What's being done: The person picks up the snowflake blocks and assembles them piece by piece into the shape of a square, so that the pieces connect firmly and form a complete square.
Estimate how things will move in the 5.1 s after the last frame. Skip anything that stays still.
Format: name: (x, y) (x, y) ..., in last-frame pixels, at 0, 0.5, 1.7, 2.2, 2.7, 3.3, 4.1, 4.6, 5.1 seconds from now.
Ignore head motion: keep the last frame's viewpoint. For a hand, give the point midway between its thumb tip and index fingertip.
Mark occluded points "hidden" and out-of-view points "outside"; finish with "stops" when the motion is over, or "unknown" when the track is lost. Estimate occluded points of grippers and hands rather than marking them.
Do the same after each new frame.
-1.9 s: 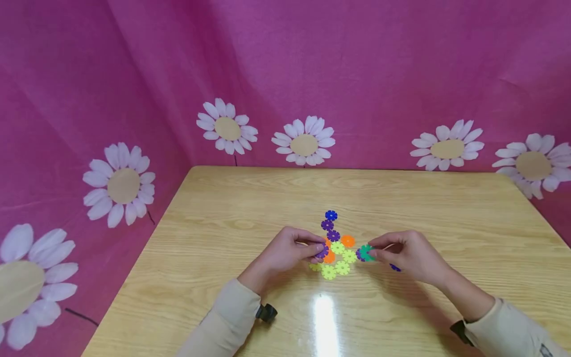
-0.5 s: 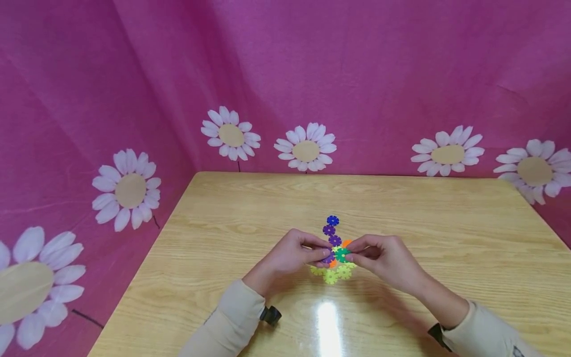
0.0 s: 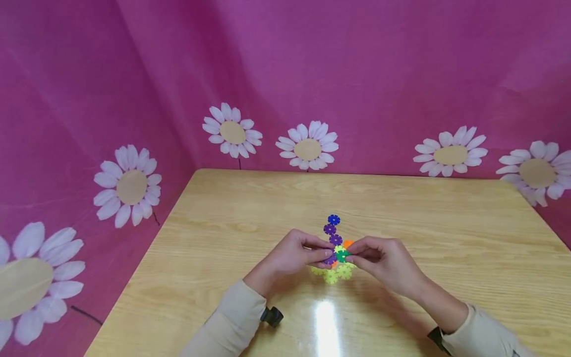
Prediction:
purple snowflake block: (330, 258) (330, 259) (322, 247) (322, 250) (323, 252) (323, 252) (324, 254) (326, 256) (329, 257)
green snowflake block: (342, 256) (340, 258) (334, 243) (334, 248) (335, 251) (334, 251) (336, 252) (338, 253) (340, 255)
blue snowflake block: (398, 270) (398, 270) (398, 270) (399, 267) (397, 267) (384, 263) (360, 258) (354, 259) (354, 260)
left hand: (334, 249) (333, 248) (326, 237) (326, 240) (327, 243) (326, 243) (328, 244) (330, 245) (332, 246)
right hand: (349, 254) (348, 257) (389, 252) (397, 265) (395, 265) (384, 258) (362, 250) (357, 250) (356, 251)

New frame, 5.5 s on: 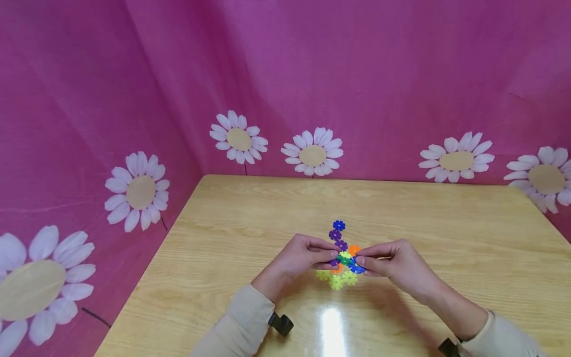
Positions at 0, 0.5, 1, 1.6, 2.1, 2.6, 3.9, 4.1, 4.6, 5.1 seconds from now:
right hand: (357, 255) (356, 254) (369, 252) (368, 259) (368, 258) (368, 256) (372, 256) (371, 259) (370, 259) (370, 251)

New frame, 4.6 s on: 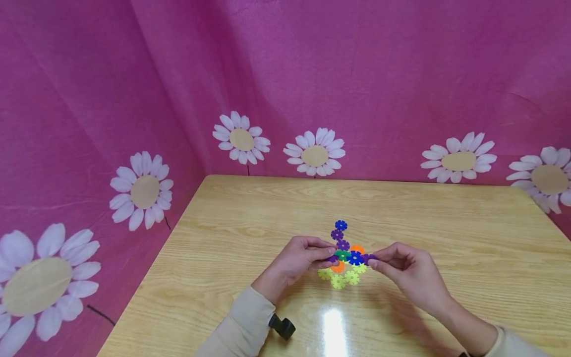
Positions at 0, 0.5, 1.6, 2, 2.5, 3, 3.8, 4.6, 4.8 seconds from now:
purple snowflake block: (332, 258) (330, 264) (323, 270) (323, 269) (323, 271) (325, 276) stops
green snowflake block: (343, 256) (343, 259) (333, 266) (331, 263) (331, 263) (333, 269) stops
blue snowflake block: (355, 258) (357, 257) (344, 263) (342, 259) (341, 257) (345, 265) stops
purple snowflake block: (368, 259) (370, 254) (354, 258) (350, 251) (349, 249) (352, 257) stops
yellow snowflake block: (360, 268) (360, 268) (360, 268) (359, 267) (360, 266) (367, 249) (368, 248) (364, 251) (362, 251)
left hand: (336, 247) (341, 248) (355, 249) (349, 244) (348, 243) (352, 249) stops
right hand: (372, 258) (372, 251) (365, 247) (360, 263) (362, 263) (372, 243) (372, 241) (367, 245) (365, 245)

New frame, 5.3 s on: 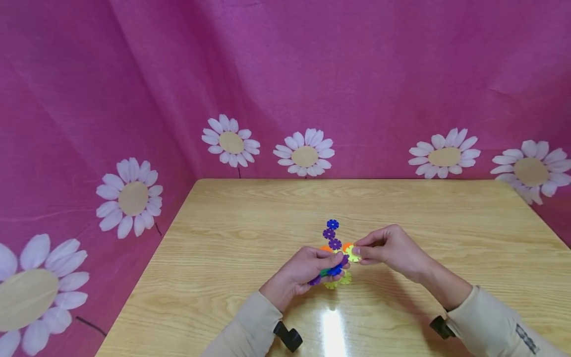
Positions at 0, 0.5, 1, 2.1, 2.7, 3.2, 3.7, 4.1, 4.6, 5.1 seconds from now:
purple snowflake block: (315, 281) (317, 280) (315, 278) (317, 297) (310, 295) (308, 292) (308, 294) (306, 292) (307, 291) (312, 290)
green snowflake block: (324, 273) (325, 272) (323, 271) (321, 284) (314, 282) (312, 279) (311, 280) (310, 279) (312, 277) (315, 277)
blue snowflake block: (334, 270) (335, 269) (334, 268) (327, 273) (319, 271) (317, 268) (316, 269) (315, 268) (317, 267) (320, 265)
purple snowflake block: (343, 261) (344, 259) (341, 259) (329, 263) (321, 260) (319, 257) (317, 258) (316, 258) (318, 257) (321, 256)
yellow snowflake block: (353, 254) (353, 252) (350, 252) (337, 255) (328, 253) (326, 250) (324, 250) (322, 249) (325, 249) (327, 248)
orange snowflake block: (346, 248) (346, 248) hidden hidden (348, 248) (347, 248) (342, 247) (334, 252) stops
left hand: (345, 254) (345, 251) (344, 250) (336, 244) (325, 247) (323, 245) (321, 245) (320, 243) (322, 243) (325, 241)
right hand: (355, 246) (356, 245) (353, 244) (338, 242) (351, 246) (349, 246) (344, 244) (338, 248) stops

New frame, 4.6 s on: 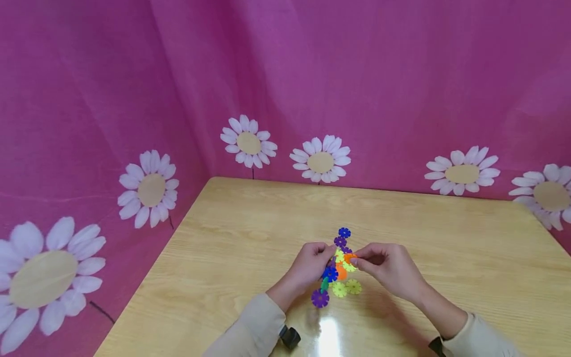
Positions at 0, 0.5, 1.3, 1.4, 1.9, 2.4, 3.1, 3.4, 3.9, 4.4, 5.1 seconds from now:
purple snowflake block: (319, 297) (324, 297) (322, 296) (322, 296) (351, 313) (366, 321) (371, 317) (371, 310) (367, 310) stops
green snowflake block: (325, 284) (328, 284) (326, 283) (326, 283) (349, 299) (359, 307) (360, 304) stops
blue snowflake block: (330, 274) (333, 272) (332, 272) (332, 271) (345, 284) (350, 292) stops
purple snowflake block: (332, 264) (334, 263) (333, 262) (333, 261) (341, 271) (343, 281) (340, 281) stops
yellow snowflake block: (339, 256) (342, 255) (340, 254) (340, 253) (336, 262) (338, 274) (334, 276) stops
orange snowflake block: (350, 258) (352, 257) (349, 254) (349, 253) (349, 260) (346, 267) (341, 267) stops
left hand: (336, 249) (340, 248) (340, 246) (340, 246) (343, 251) (347, 262) stops

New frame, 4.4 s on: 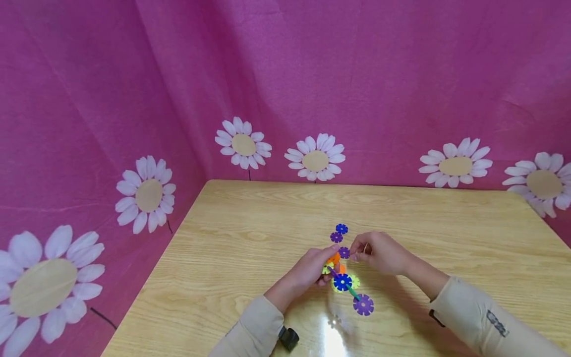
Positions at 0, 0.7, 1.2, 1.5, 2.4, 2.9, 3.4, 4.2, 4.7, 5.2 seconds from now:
purple snowflake block: (363, 304) (364, 308) (360, 312) (359, 314) (366, 312) (377, 305) stops
green snowflake block: (353, 294) (354, 295) (352, 299) (350, 300) (357, 299) (366, 295) stops
blue snowflake block: (343, 282) (344, 285) (342, 286) (342, 287) (348, 287) (353, 286) stops
yellow snowflake block: (353, 257) (351, 255) (350, 260) (348, 261) (349, 261) (346, 257) (342, 257) stops
right hand: (353, 253) (351, 247) (349, 249) (347, 249) (347, 248) (352, 250) (357, 245) (342, 227) (343, 226) (348, 230)

